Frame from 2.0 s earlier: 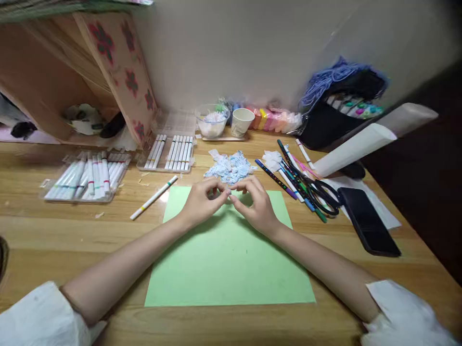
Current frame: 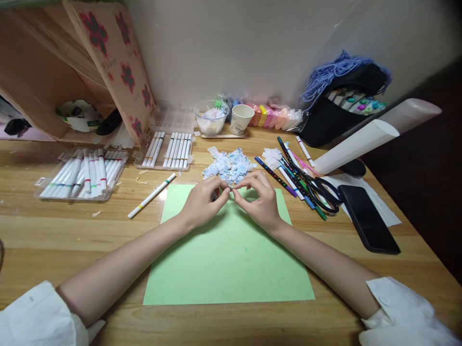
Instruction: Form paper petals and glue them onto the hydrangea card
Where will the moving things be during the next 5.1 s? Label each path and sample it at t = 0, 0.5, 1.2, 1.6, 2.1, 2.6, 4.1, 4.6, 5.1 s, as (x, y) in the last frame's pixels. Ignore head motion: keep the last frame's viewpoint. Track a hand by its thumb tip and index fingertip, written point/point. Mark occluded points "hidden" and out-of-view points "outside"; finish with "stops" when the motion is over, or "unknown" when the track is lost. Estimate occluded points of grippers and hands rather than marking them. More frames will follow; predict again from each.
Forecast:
right hand: (236, 190)/(235, 190) (234, 192)/(232, 192) (232, 191)/(230, 190) (236, 188)/(231, 190) (233, 190)/(230, 190) (234, 192)/(229, 191) (236, 189)/(236, 193) (243, 176)/(244, 179) (232, 187)/(235, 190)

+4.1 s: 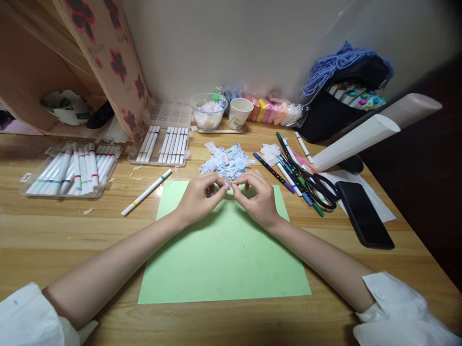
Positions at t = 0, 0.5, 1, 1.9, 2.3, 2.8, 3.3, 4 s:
small blue patterned paper petal: hidden hidden hidden (210, 200) (210, 200) (210, 200) (229, 184) (226, 183)
left hand: (229, 187)/(227, 192) (227, 185)/(223, 192) (229, 186)/(226, 192) (199, 166)/(205, 165) (201, 166)/(206, 166) (201, 167)/(207, 167) (224, 189)/(225, 189) (224, 185)/(224, 188)
right hand: (233, 185)/(234, 189) (241, 172)/(242, 176) (230, 183)/(233, 186) (215, 203)/(215, 203) (219, 197)/(218, 201) (215, 202)/(215, 205) (233, 180)/(231, 183) (230, 185)/(229, 185)

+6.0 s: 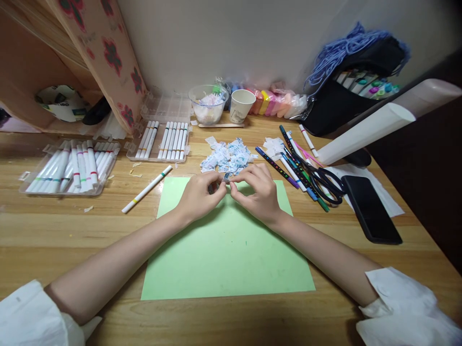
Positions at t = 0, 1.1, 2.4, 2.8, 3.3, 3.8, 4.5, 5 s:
left hand: (225, 185)/(224, 193) (228, 185)/(222, 196) (228, 180)/(231, 191) (228, 179)/(228, 182) (227, 176)/(227, 179) (228, 177)/(222, 180) (229, 180)/(229, 185) (228, 181)/(230, 184)

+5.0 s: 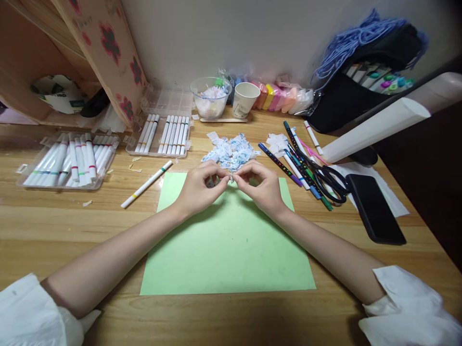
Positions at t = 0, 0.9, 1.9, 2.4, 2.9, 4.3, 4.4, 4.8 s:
small blue patterned paper petal: (232, 177) (230, 177) (230, 178) (228, 180) (229, 179) (271, 147) (273, 145) hidden
left hand: (230, 177)/(231, 181) (228, 177)/(226, 182) (229, 182)/(225, 186) (229, 183)/(226, 186) (227, 182)/(225, 186) (210, 165)/(208, 169) (207, 163)/(207, 166) (196, 160)/(202, 155)
right hand: (233, 177)/(235, 179) (233, 178)/(234, 178) (233, 181)/(233, 182) (231, 183)/(231, 182) (233, 182)/(234, 185) (273, 148)/(273, 151) (278, 147)/(277, 144) (223, 187)/(220, 186)

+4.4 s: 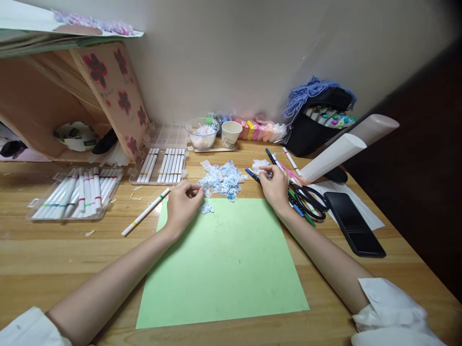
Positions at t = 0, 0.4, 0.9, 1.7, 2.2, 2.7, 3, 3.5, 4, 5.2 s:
small blue and white paper petal: (209, 209) (209, 209) (216, 204) (223, 203) stops
left hand: (202, 189)/(202, 192) (192, 187)/(197, 183) (207, 195)/(212, 198) (222, 203)/(219, 208) stops
right hand: (263, 172)/(261, 169) (217, 211)/(214, 210) (223, 206)/(221, 208) (225, 201)/(228, 204) (223, 204)/(227, 204) (225, 203)/(227, 204) (224, 203)/(227, 205) (224, 205)/(227, 205) (228, 203)/(222, 202) (227, 205)/(221, 204)

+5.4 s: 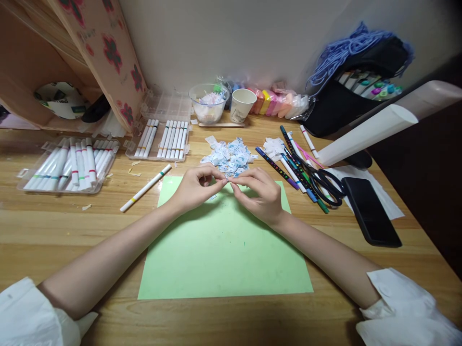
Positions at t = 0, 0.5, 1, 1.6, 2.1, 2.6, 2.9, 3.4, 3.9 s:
small pale blue paper petal: hidden hidden hidden hidden (210, 193) (210, 193) (211, 192) (229, 179) (228, 178)
left hand: (229, 182)/(226, 183) (226, 182)/(225, 181) (223, 185)/(223, 185) (223, 187)/(223, 187) (208, 167)/(206, 169) (197, 165)/(202, 160) (200, 167)/(206, 163) (226, 179)/(227, 182) (226, 178)/(225, 181)
right hand: (235, 185)/(227, 183) (232, 183)/(227, 182) (228, 183)/(227, 184) (230, 184)/(232, 186) (240, 172)/(240, 174) (219, 195)/(212, 188) (218, 193)/(215, 196) (235, 180)/(231, 180) (233, 183)/(228, 179)

